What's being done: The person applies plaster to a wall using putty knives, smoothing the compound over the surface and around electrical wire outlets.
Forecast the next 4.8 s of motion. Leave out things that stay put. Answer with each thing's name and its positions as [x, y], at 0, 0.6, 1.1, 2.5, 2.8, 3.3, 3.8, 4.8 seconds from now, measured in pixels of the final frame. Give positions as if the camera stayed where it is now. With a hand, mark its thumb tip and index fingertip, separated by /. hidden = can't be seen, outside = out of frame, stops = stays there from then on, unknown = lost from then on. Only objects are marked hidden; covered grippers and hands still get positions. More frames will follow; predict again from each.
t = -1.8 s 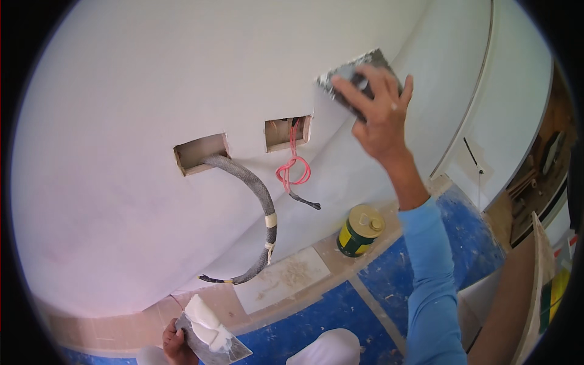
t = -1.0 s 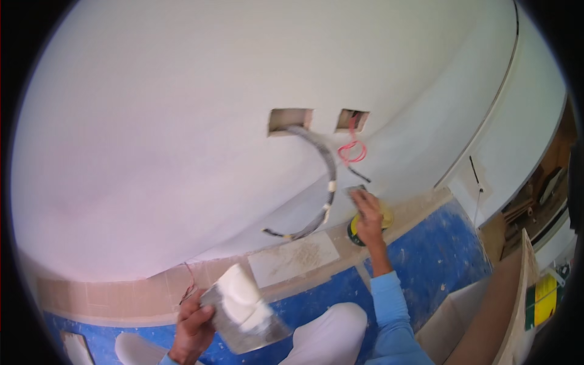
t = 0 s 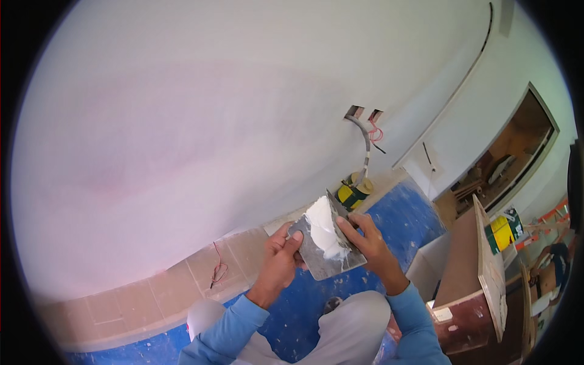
metal putty knife heaped with white plaster: [325, 239] [284, 224] hidden [293, 247] [264, 223] [266, 231] [268, 239] [289, 236]
metal putty knife with plaster-smeared edge: [341, 215] [353, 225] [320, 247] [315, 257] [329, 235] [297, 232] [368, 199] [335, 228]
left hand: [299, 232]/[307, 225] [265, 227]/[268, 213] [279, 272]/[301, 246] [268, 240]/[273, 237] [252, 232]/[249, 220] [254, 247]/[263, 229] [252, 245]/[255, 234] [273, 243]/[275, 231]
right hand: [344, 246]/[338, 221] [367, 225]/[358, 211] [329, 245]/[320, 229] [317, 246]/[310, 246] [342, 230]/[329, 223] [307, 228]/[296, 216] [381, 200]/[373, 185] [347, 237]/[334, 226]

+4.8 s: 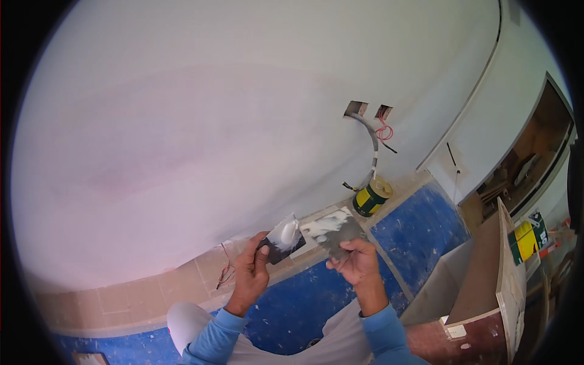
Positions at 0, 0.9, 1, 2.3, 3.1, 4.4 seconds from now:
metal putty knife heaped with white plaster: [283, 240] [274, 244] [273, 244] [273, 242] [273, 243] [256, 248]
metal putty knife with plaster-smeared edge: [335, 234] [435, 135] [432, 130] [412, 97] [419, 101] [376, 85]
left hand: [266, 247]/[268, 235] [254, 244]/[259, 237] [252, 242]/[258, 236] [252, 242]/[256, 232] [250, 241]/[256, 234] [230, 247]/[240, 237]
right hand: [348, 244]/[335, 231] [433, 146]/[429, 138] [431, 136]/[427, 129] [403, 101]/[400, 99] [416, 99]/[415, 100] [369, 82]/[367, 91]

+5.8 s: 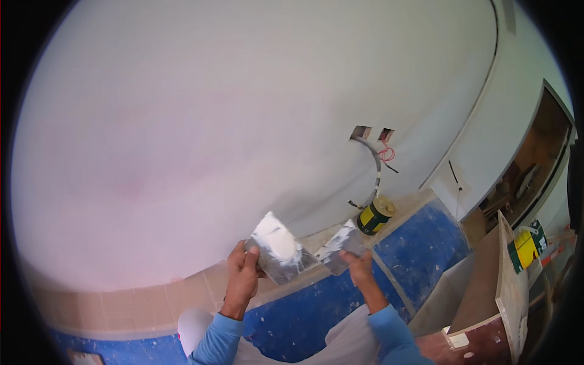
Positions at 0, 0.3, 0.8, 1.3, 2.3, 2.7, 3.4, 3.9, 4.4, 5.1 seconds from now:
metal putty knife heaped with white plaster: [278, 249] [276, 246] [275, 240] [289, 243] [258, 255] [260, 253] [252, 256] [252, 256] [259, 254] [254, 259]
metal putty knife with plaster-smeared edge: [341, 247] [352, 252] [375, 233] [308, 251] [342, 136] [362, 142] [308, 152] [346, 152] [361, 144] [341, 155]
left hand: [256, 247]/[262, 242] [255, 246]/[261, 240] [257, 248]/[258, 235] [266, 263]/[278, 248] [240, 257]/[243, 248] [242, 255]/[245, 248] [234, 256]/[237, 249] [234, 257]/[237, 249] [238, 257]/[242, 249] [232, 261]/[236, 254]
right hand: [343, 254]/[343, 243] [358, 249]/[347, 241] [383, 237]/[377, 224] [313, 249]/[308, 234] [339, 142]/[342, 138] [360, 149]/[360, 147] [313, 163]/[315, 151] [342, 160]/[346, 153] [358, 154]/[357, 137] [343, 171]/[344, 149]

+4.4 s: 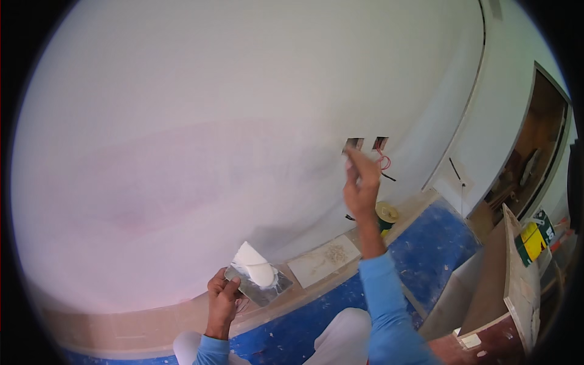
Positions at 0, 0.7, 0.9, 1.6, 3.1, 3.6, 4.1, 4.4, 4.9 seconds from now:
metal putty knife heaped with white plaster: [256, 275] [252, 280] [256, 279] [285, 280] [259, 279] [265, 264] [261, 278] [260, 285] [339, 278]
metal putty knife with plaster-smeared edge: [349, 157] [330, 169] [318, 192] [306, 271] [295, 214] [316, 268] [303, 278] [344, 265] [360, 266]
left hand: [236, 279]/[240, 271] [230, 284]/[234, 276] [230, 281]/[237, 272] [262, 278]/[267, 267] [233, 276]/[240, 268] [253, 275]/[250, 261] [256, 297]/[270, 280] [248, 285]/[253, 283] [326, 260]/[329, 261]
right hand: [347, 168]/[344, 151] [335, 185]/[333, 163] [321, 206]/[319, 189] [315, 284]/[301, 269] [295, 225]/[294, 207] [327, 264]/[315, 256] [310, 278]/[305, 261] [352, 269]/[349, 256] [363, 265]/[362, 260]

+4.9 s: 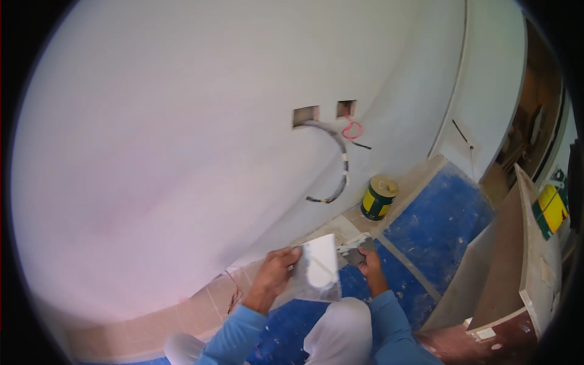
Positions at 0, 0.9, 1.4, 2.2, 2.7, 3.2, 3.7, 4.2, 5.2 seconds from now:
metal putty knife heaped with white plaster: [316, 268] [254, 96] [252, 106] [249, 115] [251, 123] [261, 124] [262, 130] [260, 136] [253, 149]
metal putty knife with plaster-smeared edge: [356, 249] [335, 154] [334, 138] [347, 146] [343, 133] [357, 144] [358, 133] [329, 143] [306, 152]
thick gray taped cable: [345, 156] [302, 87] [300, 90] [298, 97] [297, 101] [303, 102] [301, 108] [296, 112] [292, 121]
coiled red wire with black tip: [352, 130] [348, 130] [348, 130] [345, 131] [344, 131] [347, 130] [347, 130] [334, 126] [344, 131]
left hand: [296, 249]/[304, 250] [249, 76]/[277, 83] [243, 82]/[270, 86] [238, 88]/[262, 91] [239, 92]/[264, 100] [246, 92]/[270, 98] [241, 98]/[266, 102] [238, 105]/[262, 106] [232, 115]/[252, 112]
right hand: [359, 248]/[358, 242] [331, 169]/[332, 148] [335, 155]/[329, 133] [343, 163]/[337, 148] [343, 150]/[335, 134] [351, 160]/[358, 138] [354, 147]/[353, 124] [328, 150]/[330, 134] [305, 172]/[297, 146]

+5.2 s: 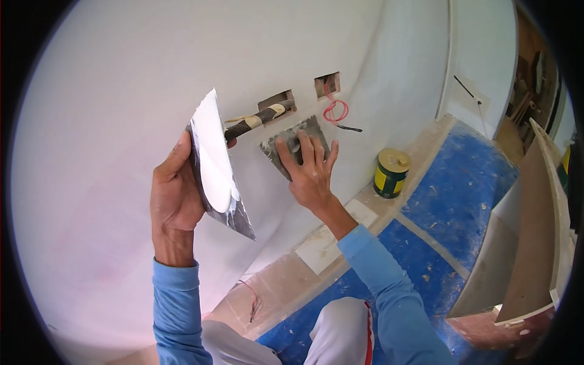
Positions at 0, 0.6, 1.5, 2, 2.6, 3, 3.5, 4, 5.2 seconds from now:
metal putty knife heaped with white plaster: [217, 166] [217, 167] [203, 163] [312, 272] [338, 270] [331, 266] [335, 261] [334, 251] [221, 162]
metal putty knife with plaster-smeared edge: [295, 146] [300, 175] [257, 173] [381, 202] [355, 248] [413, 229] [357, 268] [395, 232] [360, 143]
thick gray taped cable: [264, 116] [265, 116] [255, 111] [334, 147] [334, 147] [334, 147] [334, 147] [334, 147] [302, 129]
left hand: [182, 133]/[206, 121] [184, 133]/[209, 119] [166, 129]/[196, 114] [286, 257]/[298, 250] [317, 266]/[323, 253] [313, 262]/[322, 254] [319, 276]/[328, 264] [307, 235]/[319, 230] [195, 147]/[222, 138]
right hand: [299, 168]/[281, 141] [303, 196]/[290, 168] [269, 188]/[266, 157] [387, 220]/[378, 201] [370, 269]/[350, 247] [422, 226]/[415, 220] [370, 260]/[361, 249] [398, 224]/[398, 219] [360, 160]/[354, 139]

